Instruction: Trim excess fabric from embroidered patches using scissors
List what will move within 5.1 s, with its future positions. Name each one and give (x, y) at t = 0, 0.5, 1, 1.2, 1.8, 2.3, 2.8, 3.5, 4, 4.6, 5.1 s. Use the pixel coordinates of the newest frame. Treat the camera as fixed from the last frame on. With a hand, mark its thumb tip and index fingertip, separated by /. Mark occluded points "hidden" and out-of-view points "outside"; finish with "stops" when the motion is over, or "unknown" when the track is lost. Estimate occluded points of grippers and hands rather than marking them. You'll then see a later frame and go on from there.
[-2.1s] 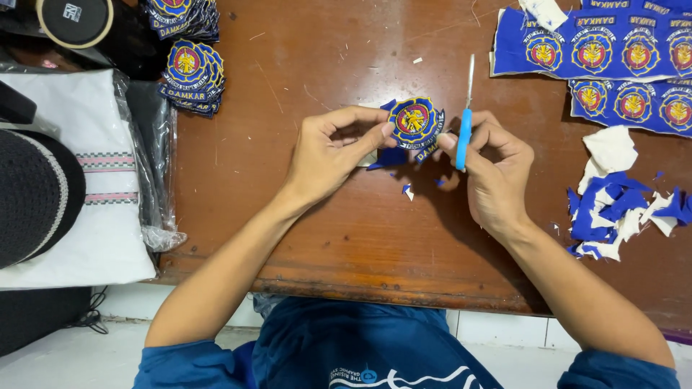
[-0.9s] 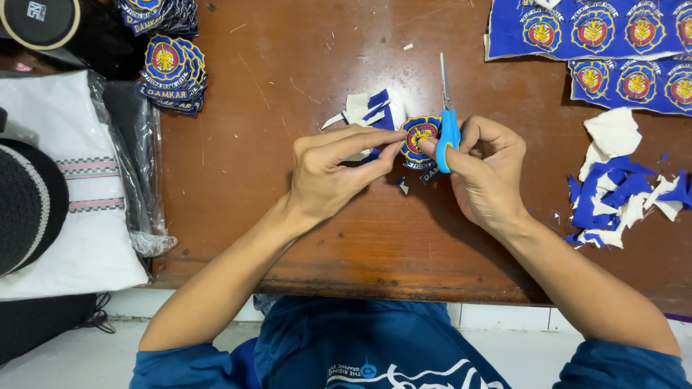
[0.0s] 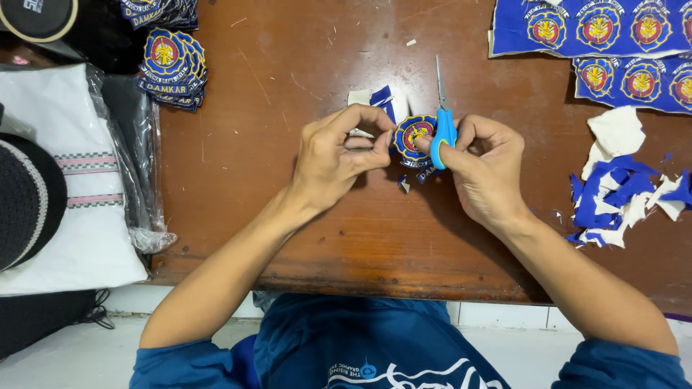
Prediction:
blue-handled scissors: (443, 117) (451, 114) (445, 118) (445, 118) (444, 115) (452, 141) (423, 152) (429, 146) (462, 134) (454, 111) (453, 107)
embroidered DAMKAR patch: (418, 143) (425, 140) (417, 143) (417, 143) (417, 141) (398, 119) (399, 115) (401, 115) (403, 114) (420, 136) (421, 132)
left hand: (396, 137)/(391, 128) (397, 134)/(404, 124) (398, 138)/(397, 134) (395, 145)/(392, 133) (395, 137)/(395, 129) (368, 107)/(370, 104) (368, 105)/(369, 104) (357, 102)/(363, 101) (349, 98)/(354, 97) (361, 104)/(366, 104) (362, 117)/(361, 118)
right hand: (415, 144)/(451, 160) (420, 141)/(453, 159) (417, 148)/(445, 163) (422, 150)/(446, 165) (416, 142)/(443, 161) (447, 168)/(461, 188) (437, 163)/(440, 199) (444, 160)/(443, 197) (465, 164)/(463, 185) (422, 143)/(463, 160) (428, 139)/(459, 155)

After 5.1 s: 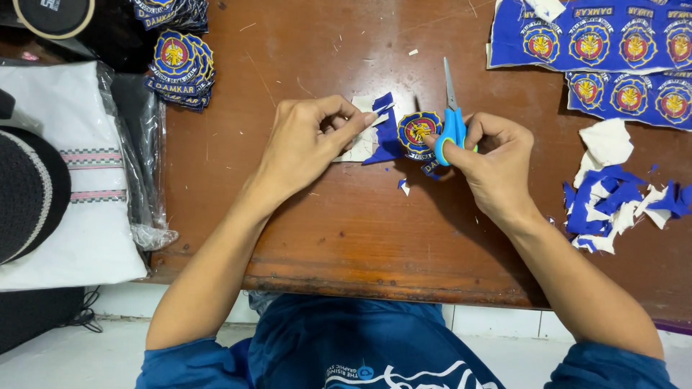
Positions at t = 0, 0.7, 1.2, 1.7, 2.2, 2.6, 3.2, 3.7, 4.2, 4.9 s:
blue-handled scissors: (453, 116) (445, 125) (450, 120) (460, 115) (454, 117) (453, 119) (453, 131) (455, 122) (456, 125) (476, 113)
embroidered DAMKAR patch: (422, 138) (415, 148) (418, 143) (426, 137) (410, 139) (412, 141) (406, 150) (409, 140) (403, 146) (422, 132)
left hand: (366, 122)/(365, 124) (395, 139)/(402, 137) (388, 126)/(389, 134) (376, 140)/(386, 112) (385, 126)/(396, 127) (398, 144)/(402, 138) (390, 138)/(393, 155) (399, 152)/(396, 157) (412, 154)/(400, 156) (393, 154)/(397, 149)
right hand: (428, 145)/(458, 161) (422, 155)/(453, 169) (423, 151)/(457, 167) (427, 145)/(464, 163) (426, 146)/(463, 162) (423, 146)/(461, 164) (423, 156)/(466, 173) (431, 147)/(467, 167) (427, 149)/(467, 170) (440, 136)/(476, 163)

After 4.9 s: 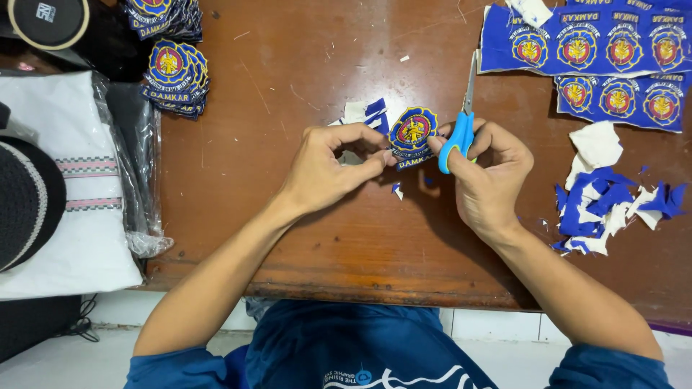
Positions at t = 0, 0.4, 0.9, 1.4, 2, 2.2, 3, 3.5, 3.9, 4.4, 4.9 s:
blue-handled scissors: (465, 118) (454, 122) (468, 115) (456, 120) (451, 127) (458, 121) (441, 127) (416, 153) (408, 175) stops
embroidered DAMKAR patch: (413, 137) (408, 135) (402, 133) (401, 156) (397, 162) (402, 153) (385, 123) (350, 105) (341, 109) (347, 113) (345, 115)
left hand: (384, 159)/(389, 154) (384, 157)/(386, 143) (384, 136)/(385, 139) (381, 146)/(381, 163) (385, 137)/(383, 160) (396, 155)/(390, 160) (388, 137)/(384, 130) (373, 139)/(365, 108) (368, 150)/(362, 110) stops
right hand: (431, 141)/(466, 167) (420, 145)/(459, 168) (434, 137)/(462, 163) (424, 146)/(463, 167) (419, 154)/(460, 172) (426, 145)/(464, 166) (409, 153)/(448, 172) (407, 193)/(425, 180) (408, 221)/(421, 202) (410, 216)/(425, 200) (411, 211)/(431, 199)

